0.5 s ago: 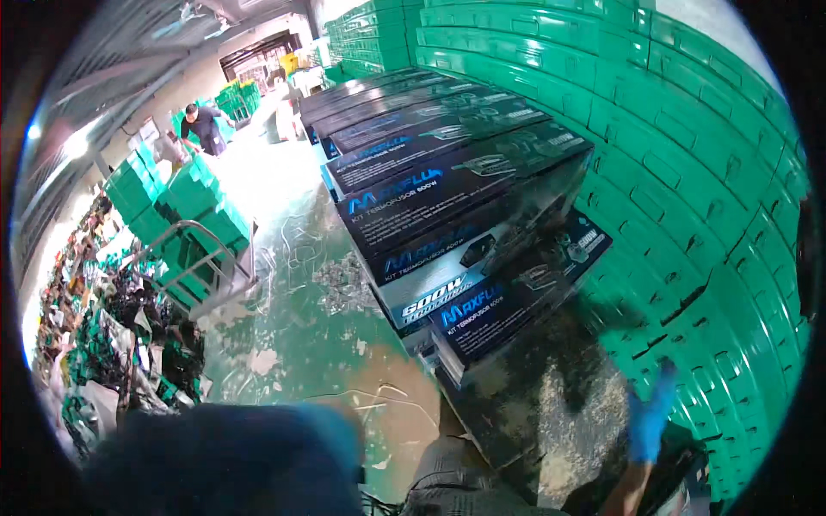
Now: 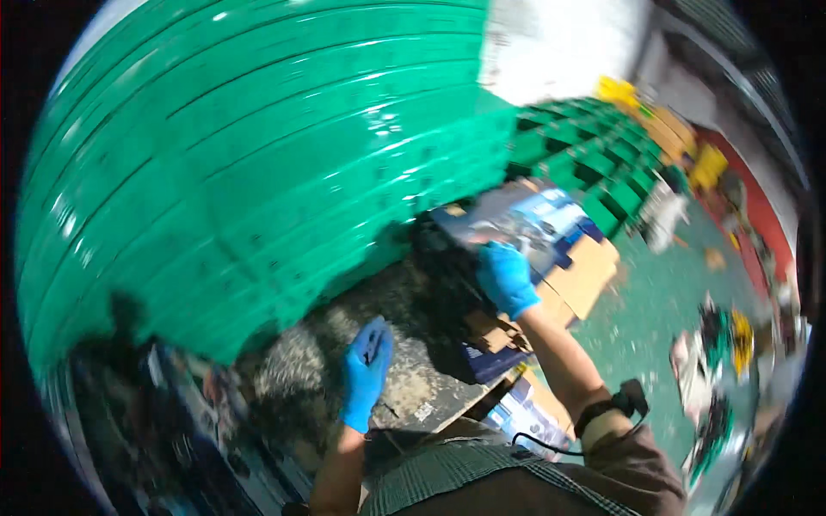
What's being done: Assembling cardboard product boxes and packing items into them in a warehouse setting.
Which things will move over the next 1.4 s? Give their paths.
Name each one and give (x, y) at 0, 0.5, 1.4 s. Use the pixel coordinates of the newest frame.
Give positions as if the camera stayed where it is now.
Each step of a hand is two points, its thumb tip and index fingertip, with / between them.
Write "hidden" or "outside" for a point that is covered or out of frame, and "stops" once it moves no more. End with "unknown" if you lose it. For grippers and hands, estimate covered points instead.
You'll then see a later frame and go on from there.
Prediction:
blue printed cardboard product box: (506, 228) (368, 298) (334, 320)
left hand: (385, 337)/(377, 318) (241, 404)/(221, 382) (265, 357)/(243, 334)
right hand: (473, 272)/(475, 270) (430, 177)/(450, 153) (407, 263)/(401, 241)

